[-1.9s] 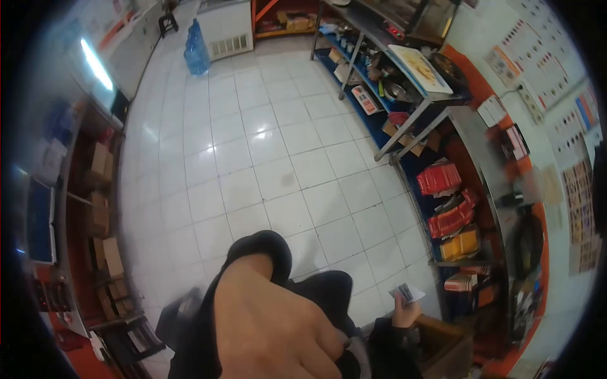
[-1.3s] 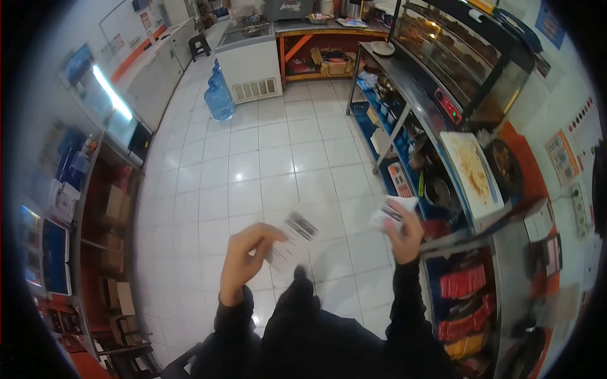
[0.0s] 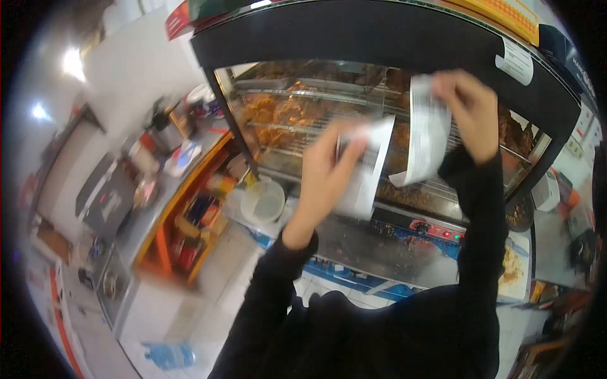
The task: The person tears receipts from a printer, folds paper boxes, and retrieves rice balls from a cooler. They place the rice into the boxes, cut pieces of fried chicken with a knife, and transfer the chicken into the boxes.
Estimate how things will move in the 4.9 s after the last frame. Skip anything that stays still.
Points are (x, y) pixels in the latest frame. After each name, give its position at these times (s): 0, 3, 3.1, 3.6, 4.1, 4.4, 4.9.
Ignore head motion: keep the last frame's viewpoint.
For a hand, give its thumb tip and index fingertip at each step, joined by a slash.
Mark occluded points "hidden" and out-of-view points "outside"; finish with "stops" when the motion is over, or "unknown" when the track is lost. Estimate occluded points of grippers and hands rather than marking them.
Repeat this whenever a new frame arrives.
long white receipt: (427, 131) (411, 38) stops
short white receipt: (365, 169) (344, 22) stops

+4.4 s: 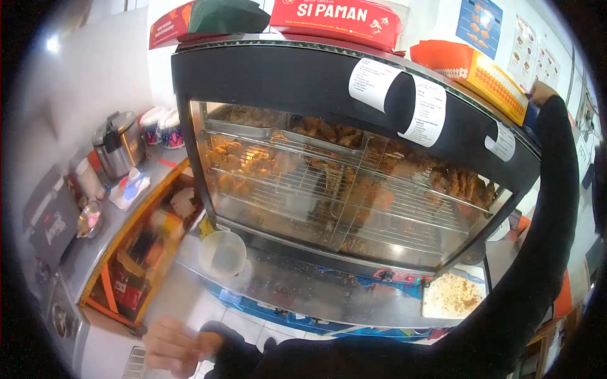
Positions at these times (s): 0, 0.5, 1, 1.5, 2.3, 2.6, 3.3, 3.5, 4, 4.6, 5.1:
blue paper food box: hidden (525, 62) (411, 103) (146, 252) (274, 303) (271, 291) (257, 275) (272, 274) (295, 281) (391, 297) (413, 294)
left hand: (183, 374)/(176, 360) (185, 325)/(189, 323) unknown
right hand: (531, 97)/(534, 95) (529, 82)/(526, 79) unknown

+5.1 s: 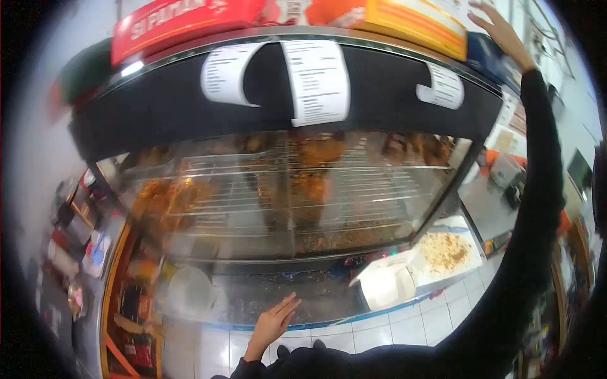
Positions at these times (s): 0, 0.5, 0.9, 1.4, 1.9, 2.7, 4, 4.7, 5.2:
blue paper food box: hidden hidden hidden outside (141, 331) (236, 320) (210, 315) (241, 295) (313, 280)
left hand: (293, 314)/(298, 302) (384, 337)/(397, 322) (378, 310)/(378, 308) (298, 297)/(294, 284) (196, 370)/(183, 355) (220, 378)/(204, 366) (193, 318)/(192, 305) (275, 325)/(277, 317) (290, 307)/(301, 291)
right hand: (481, 25)/(476, 13) (475, 33)/(474, 37) (476, 19)/(476, 15) unknown

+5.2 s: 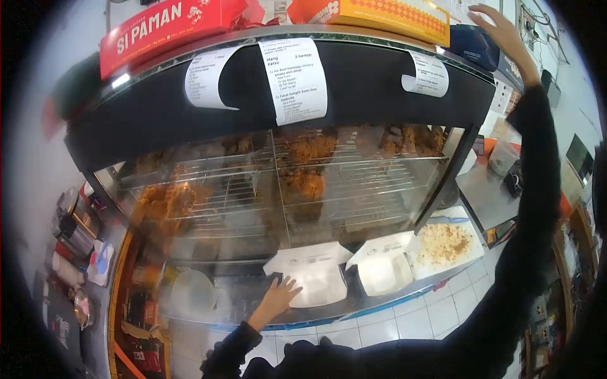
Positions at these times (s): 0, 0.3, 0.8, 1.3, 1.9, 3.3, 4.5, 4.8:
blue paper food box: hidden hidden hidden (470, 2) (462, 286) (573, 276) (586, 262) (587, 258)
left hand: (291, 305)/(301, 289) (288, 314)/(292, 297) (272, 322)/(272, 306) (234, 335)/(232, 323) (450, 342)/(446, 322) (570, 277)/(569, 276) (587, 254)/(585, 254) unknown
right hand: (479, 20)/(478, 15) (464, 23)/(467, 32) (471, 29)/(476, 39) outside (453, 345)/(457, 338) (570, 283)/(573, 279) (571, 298)/(573, 295) (571, 299)/(573, 296)

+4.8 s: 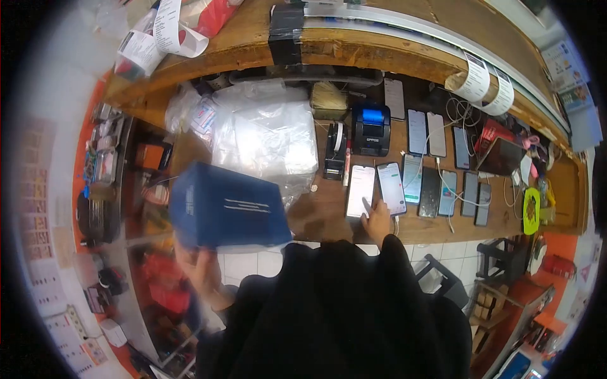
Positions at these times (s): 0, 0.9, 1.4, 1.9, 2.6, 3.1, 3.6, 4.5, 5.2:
blue paper food box: (230, 208) (225, 330) (234, 369) (234, 344) (270, 282) (280, 248) (292, 220) (285, 220) (285, 220)
left hand: (204, 250)/(180, 220) (219, 339)/(215, 330) (234, 374)/(232, 370) (225, 353)/(224, 344) (258, 283)/(269, 270) (269, 255)/(287, 245) (281, 254)/(287, 248) (373, 151)/(376, 131) (369, 152)/(376, 133)
right hand: (364, 214)/(367, 196) (260, 338)/(240, 344) outside (263, 373)/(243, 370) (294, 304)/(277, 288) (303, 268)/(289, 248) (375, 226)/(370, 198) (378, 134)/(384, 105) (376, 80)/(384, 72)

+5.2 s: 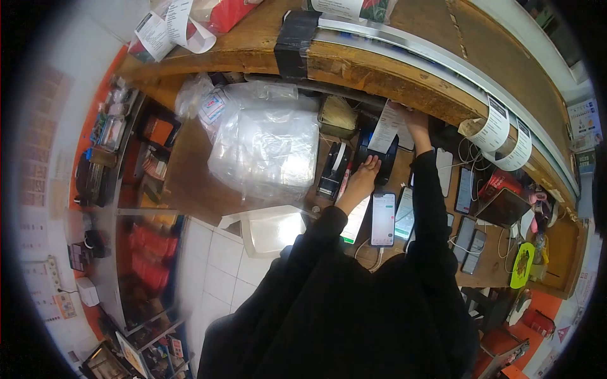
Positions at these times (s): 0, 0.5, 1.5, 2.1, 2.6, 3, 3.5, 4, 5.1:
white receipt with black header: (386, 128) (384, 140) (394, 186) (429, 116) (435, 106) (445, 106) stops
right hand: (390, 106)/(400, 99) (396, 126)/(393, 121) (422, 216)/(413, 213) (458, 79)/(460, 64) (459, 94)/(466, 88) (385, 159)/(389, 140) (381, 157)/(389, 138) (382, 158)/(388, 148) (383, 159)/(388, 153)

